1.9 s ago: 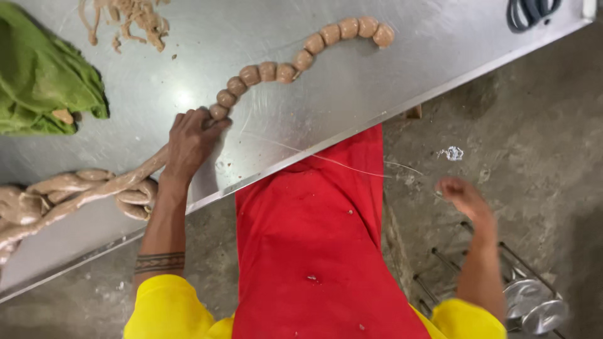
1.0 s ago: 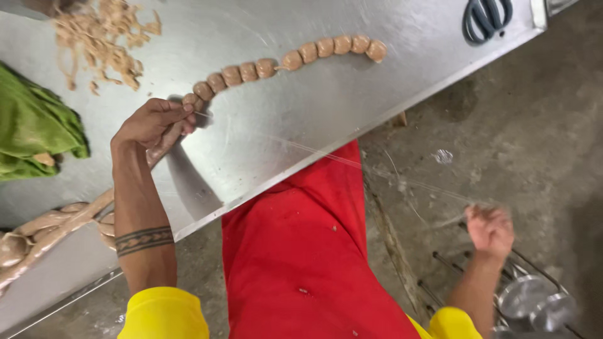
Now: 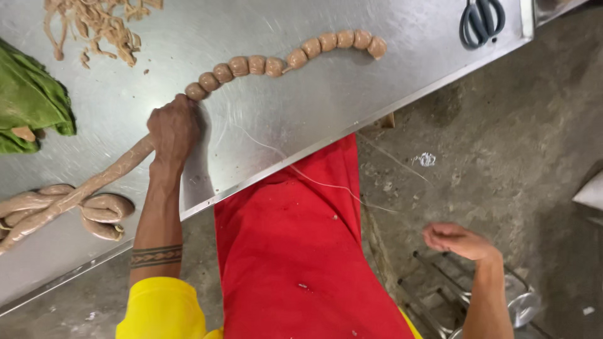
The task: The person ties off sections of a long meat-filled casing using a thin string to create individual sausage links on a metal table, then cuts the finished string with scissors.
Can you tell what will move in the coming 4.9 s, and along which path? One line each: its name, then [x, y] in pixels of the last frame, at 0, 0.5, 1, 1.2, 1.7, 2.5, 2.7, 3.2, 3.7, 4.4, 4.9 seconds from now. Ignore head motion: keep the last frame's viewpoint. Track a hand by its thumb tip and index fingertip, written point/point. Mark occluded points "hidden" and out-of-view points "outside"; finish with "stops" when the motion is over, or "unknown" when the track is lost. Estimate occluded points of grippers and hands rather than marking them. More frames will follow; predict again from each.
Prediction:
chain of tied sausage links: [285, 66] [285, 62] [276, 80] [277, 64] [259, 87] [240, 92] [240, 98] [238, 107] [230, 96] hidden hidden
long meat-filled casing: [99, 179] [89, 202] [79, 214] [78, 200] [102, 196] [18, 256] [21, 249] [23, 244] [21, 293] [21, 293] [5, 261]
thin white string: [306, 176] [313, 100] [326, 158] [321, 184] [341, 106] [294, 111] [294, 117] [277, 122] stops
dark-handled scissors: [481, 19] [481, 19] [481, 19] [481, 19] [481, 19] [220, 200] [188, 210] [346, 82] outside hidden hidden
left hand: [186, 109]/[184, 114] [195, 132]/[175, 98] [182, 117]/[175, 92] [175, 101]/[183, 88] [181, 119]/[161, 103] [141, 177]/[145, 178] [147, 178]/[147, 180] [180, 161]/[153, 141] [210, 100]/[196, 74] outside [57, 232]/[33, 229]
right hand: [448, 236]/[442, 230] [347, 60]/[356, 31] [412, 202]/[402, 194] [425, 230]/[417, 227] [482, 70]/[488, 64] [259, 175]/[246, 203] [231, 179]/[226, 206] [351, 75]/[344, 80] outside [257, 67]/[257, 58] [152, 193]/[154, 180]

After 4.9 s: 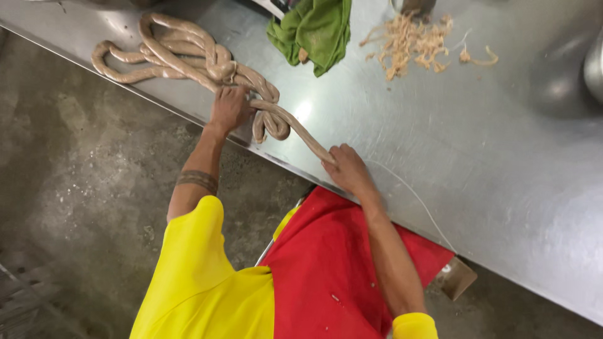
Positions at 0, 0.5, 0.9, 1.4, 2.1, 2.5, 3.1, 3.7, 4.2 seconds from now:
long meat-filled casing: [259, 104] [314, 117] [439, 159] [444, 144] [433, 149] [433, 149] [406, 135] [427, 149] [407, 138]
thin white string: [416, 198] [416, 198] outside [558, 296] [455, 302] [450, 275] [456, 281] [465, 298] [469, 279]
left hand: [253, 111]/[251, 98] [409, 141]/[407, 131] [411, 165]/[418, 141] [402, 123]/[408, 111] [431, 287]/[436, 301] [475, 267]/[472, 252] [450, 244]/[444, 246] [447, 266]/[467, 262] [459, 247]/[456, 245]
right hand: [325, 163]/[334, 160] [530, 228]/[543, 221] outside [519, 286]/[530, 286] [463, 310]/[469, 300] [431, 284]/[429, 270] [449, 319]/[446, 305] [454, 314]/[448, 305] [459, 304]/[457, 293]

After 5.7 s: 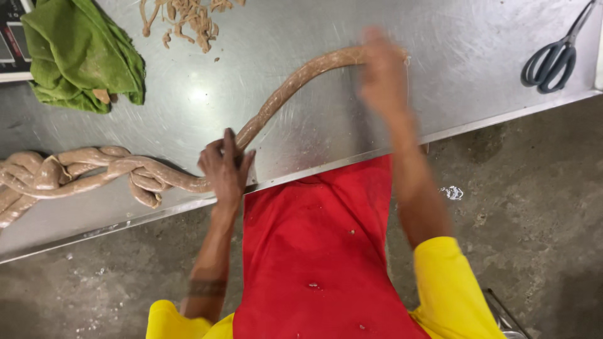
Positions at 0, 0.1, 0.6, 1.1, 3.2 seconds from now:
long meat-filled casing: [212, 181] [214, 182] [238, 162] [281, 138] [279, 131]
thin white string: [409, 99] [409, 99] [409, 99] [409, 99] [422, 103]
left hand: [251, 155]/[227, 137] [247, 146]/[233, 137] [250, 152]/[243, 145] [398, 85]/[409, 66] [370, 80]/[384, 40]
right hand: [365, 74]/[361, 44] [271, 127]/[262, 104] [361, 64]/[373, 32] [444, 85]/[464, 60] [439, 100]/[467, 79]

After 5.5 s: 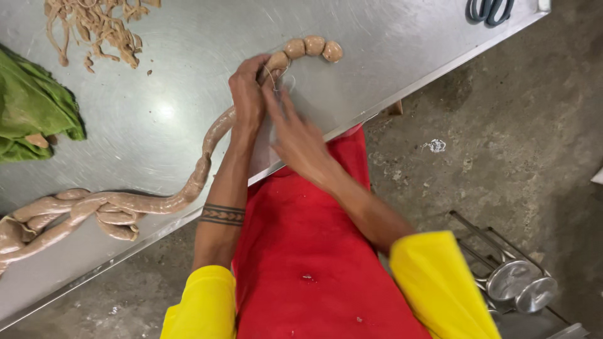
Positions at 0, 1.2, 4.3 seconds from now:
long meat-filled casing: [201, 171] [185, 186] [191, 177]
thin white string: [283, 83] [356, 143] [354, 142]
left hand: [277, 70]/[268, 50] [280, 71]/[290, 64] [248, 96]/[246, 88]
right hand: [282, 137]/[278, 97] [417, 216]/[411, 212] [432, 211]/[422, 202]

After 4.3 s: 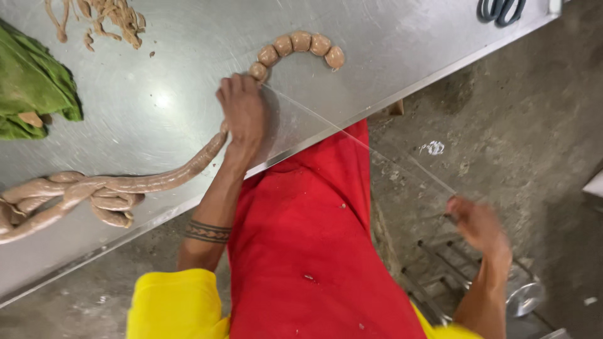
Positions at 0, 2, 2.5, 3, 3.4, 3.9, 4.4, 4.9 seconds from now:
long meat-filled casing: [193, 168] [171, 149] [169, 155] [165, 160] [161, 156] [150, 155] [163, 120] [167, 94]
thin white string: [358, 141] [349, 149] [348, 96] [329, 150] [347, 156] [323, 52] stops
left hand: [256, 88]/[255, 80] [268, 66]/[258, 33] [268, 69]/[256, 55] [260, 89]/[245, 60] [276, 88]/[260, 54] [111, 184]/[92, 182] [185, 153]/[147, 119] [157, 126]/[172, 136]
right hand: [433, 215]/[423, 205] [448, 233]/[437, 223] [424, 78]/[446, 53] [398, 207]/[386, 193] [423, 205]/[419, 203] [323, 63]/[339, 33] outside [127, 128]/[99, 95]

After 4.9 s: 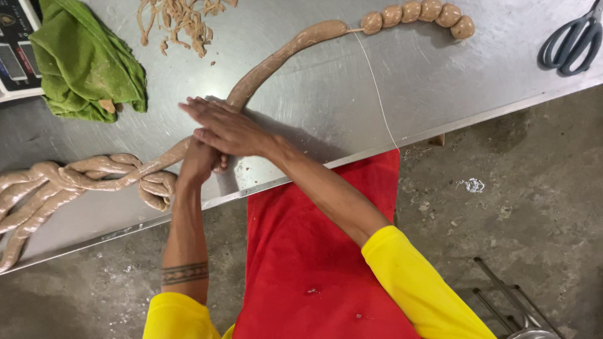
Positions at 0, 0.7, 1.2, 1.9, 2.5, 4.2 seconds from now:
long meat-filled casing: [231, 105] [233, 133] [256, 88] [247, 118] [223, 141] [232, 149]
thin white string: [377, 89] [377, 76] [435, 125] [377, 128] [427, 93] [366, 158]
left hand: [216, 131]/[227, 142] [306, 92]/[314, 75] [348, 50]/[368, 39] [341, 37]/[341, 23] [325, 66]/[338, 26] [298, 63]/[294, 45]
right hand: [196, 130]/[180, 99] [416, 125]/[425, 124] [544, 259]/[567, 251] [404, 192]/[407, 171] [541, 114]/[542, 105] [437, 253]/[423, 248]

